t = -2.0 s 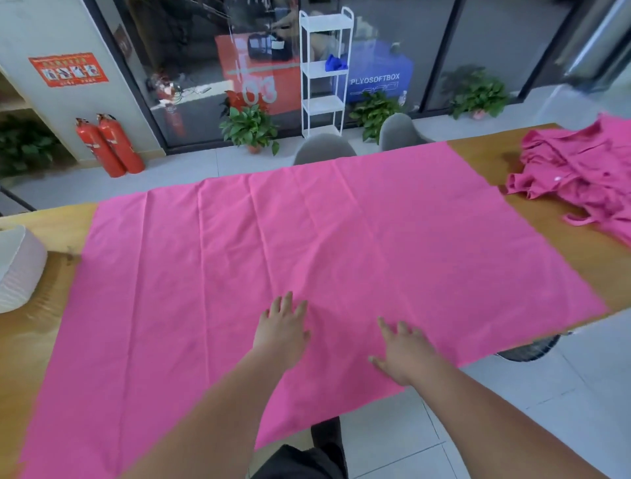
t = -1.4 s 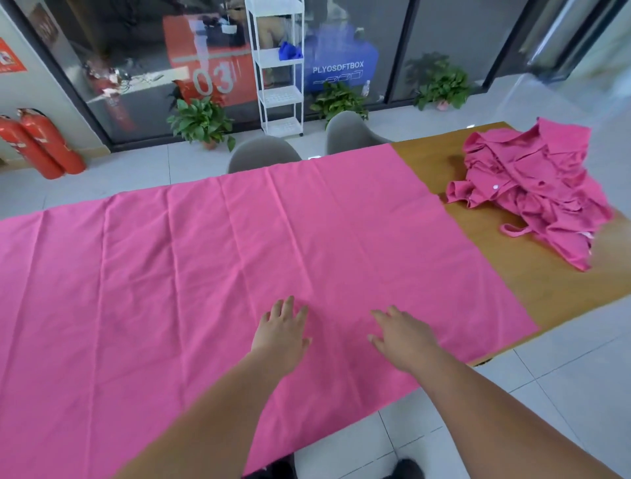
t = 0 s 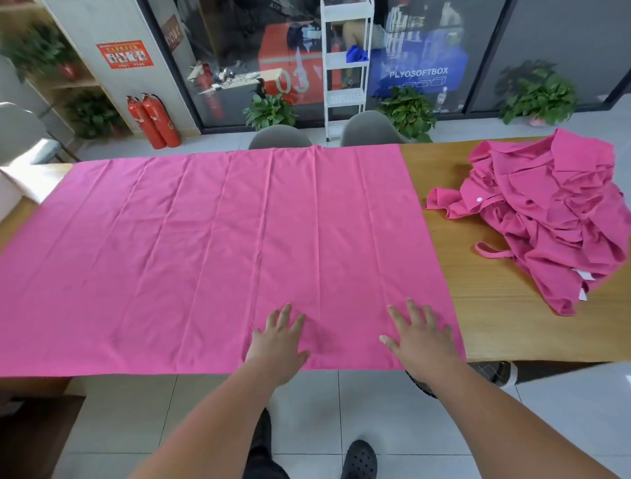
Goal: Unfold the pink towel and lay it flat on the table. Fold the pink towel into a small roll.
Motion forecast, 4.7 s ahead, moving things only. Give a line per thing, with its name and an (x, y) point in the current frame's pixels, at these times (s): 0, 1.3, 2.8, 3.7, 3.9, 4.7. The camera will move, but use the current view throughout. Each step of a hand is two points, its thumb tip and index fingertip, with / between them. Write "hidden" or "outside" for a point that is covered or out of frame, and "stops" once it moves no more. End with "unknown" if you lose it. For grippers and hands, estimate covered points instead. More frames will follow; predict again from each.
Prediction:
pink towel: (232, 252) (232, 252) (232, 252) (215, 276) (216, 275) (209, 268)
left hand: (308, 350)/(302, 310) outside outside/(0, 244) outside/(5, 237) outside/(5, 230) outside
right hand: (381, 334)/(392, 303) (11, 355)/(27, 315) outside/(16, 267) outside outside outside

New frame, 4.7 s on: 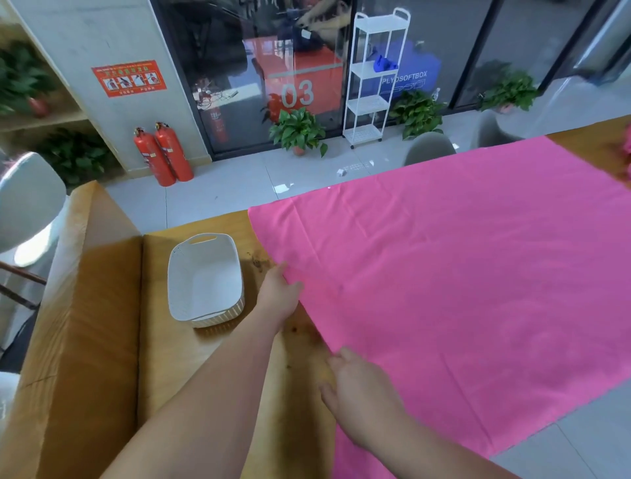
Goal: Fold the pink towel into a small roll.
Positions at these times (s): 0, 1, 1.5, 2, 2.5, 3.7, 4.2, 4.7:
pink towel: (463, 281) (547, 262) (547, 253) (529, 252) (536, 240) (520, 249) (518, 245) (533, 245)
left hand: (298, 286)/(289, 264) (518, 178)/(480, 186) (619, 148)/(562, 153) outside/(599, 135) outside/(627, 135) outside outside outside
right hand: (322, 380)/(330, 369) (611, 270)/(598, 238) outside outside outside outside outside outside

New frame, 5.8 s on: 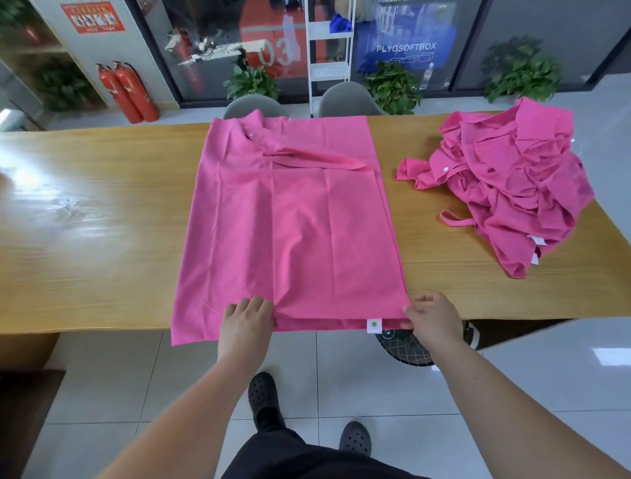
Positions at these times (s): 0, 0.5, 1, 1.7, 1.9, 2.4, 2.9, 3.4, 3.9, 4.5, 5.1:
pink towel: (291, 222) (292, 226) (295, 227) (293, 230) (291, 229) (297, 224) (305, 231) (298, 229) (285, 233) (263, 236) (259, 241)
left hand: (261, 324)/(263, 322) (273, 339)/(268, 339) (268, 325)/(269, 329) (255, 322)/(255, 336) (256, 324)/(259, 337) (253, 319)/(260, 335) (257, 339)/(265, 348) (209, 343)/(211, 349) (183, 352)/(182, 354) (159, 326)/(160, 334) (118, 325)/(128, 330)
right hand: (405, 307)/(415, 299) (407, 323)/(413, 331) (406, 320)/(409, 320) (409, 324)/(410, 324) (403, 308)/(402, 312) (421, 280)/(417, 291) (412, 322)/(400, 335) (325, 327)/(327, 329) (280, 336)/(279, 338) (273, 321)/(277, 324) (274, 329)/(276, 330)

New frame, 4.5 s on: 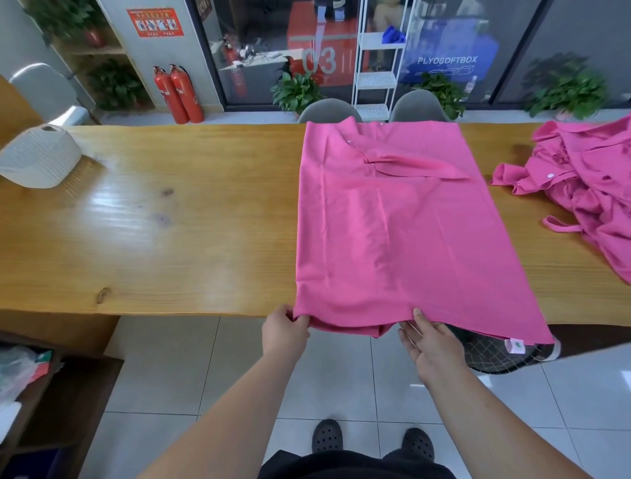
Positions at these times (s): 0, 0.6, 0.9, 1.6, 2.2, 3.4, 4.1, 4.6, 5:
pink towel: (404, 229) (402, 233) (403, 234) (400, 231) (404, 223) (393, 242) (391, 238) (386, 251) (377, 256)
left hand: (298, 311)/(299, 319) (262, 308)/(272, 314) (271, 323)/(277, 320) (272, 305)/(272, 312) (292, 244)/(290, 249) (257, 326)/(259, 329) (268, 304)/(267, 309) (242, 337)/(242, 344) (237, 367)/(234, 357)
right hand: (412, 312)/(414, 315) (412, 320)/(410, 322) (407, 325)/(405, 327) (410, 323)/(409, 329) (420, 308)/(424, 315) (399, 340)/(401, 348) (398, 325)/(402, 330) (397, 352)/(401, 357) (415, 368)/(422, 375)

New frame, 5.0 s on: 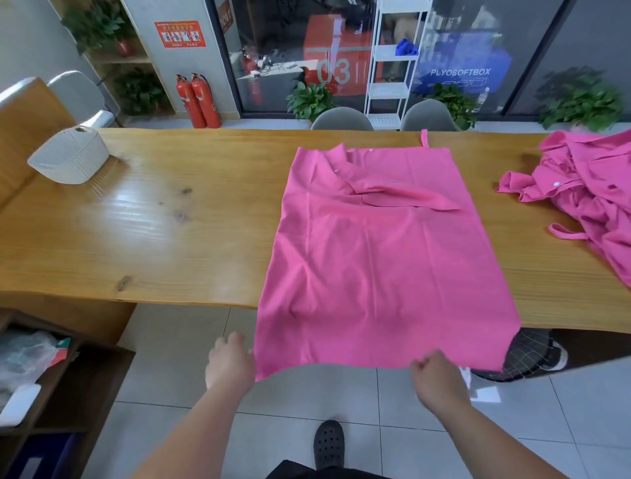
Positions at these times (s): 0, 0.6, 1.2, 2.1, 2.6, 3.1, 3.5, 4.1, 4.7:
pink towel: (383, 255) (379, 248) (375, 255) (378, 259) (388, 256) (392, 250) (389, 239) (395, 234) (398, 226)
left hand: (246, 355)/(243, 346) (290, 288)/(289, 263) (301, 290)/(295, 273) (346, 253)/(339, 236) (354, 225)/(347, 212) (361, 203)/(359, 194) (361, 189)/(357, 187) (371, 186)/(366, 182) (364, 170)/(360, 168)
right hand: (416, 364)/(423, 371) (407, 310)/(420, 289) (408, 293)/(420, 274) (404, 271)/(406, 267) (471, 219)/(472, 225) (460, 203)/(462, 205) (459, 194)/(464, 195) (463, 188)/(463, 183) (472, 165)/(477, 163)

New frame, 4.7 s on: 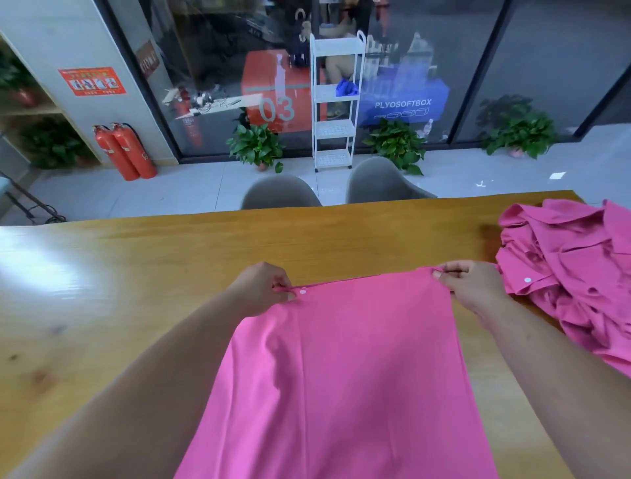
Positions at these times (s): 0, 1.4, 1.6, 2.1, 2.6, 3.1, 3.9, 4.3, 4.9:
pink towel: (345, 380) (339, 424) (342, 410) (357, 387) (336, 387) (323, 391) (315, 394) (312, 392) (296, 398)
left hand: (293, 295)/(288, 293) (273, 289)/(267, 296) (277, 282)/(273, 288) (292, 288)/(293, 295) (275, 320)/(277, 296) (237, 317)/(237, 311) (236, 327)/(248, 314) (214, 317)/(187, 312) (185, 299)/(167, 294)
right hand: (430, 277)/(436, 275) (460, 280)/(453, 273) (465, 274)/(465, 270) (434, 272)/(433, 272) (334, 316)/(338, 290) (303, 340)/(310, 302) (304, 343)/(308, 303) (304, 342)/(308, 302) (302, 338)/(303, 300)

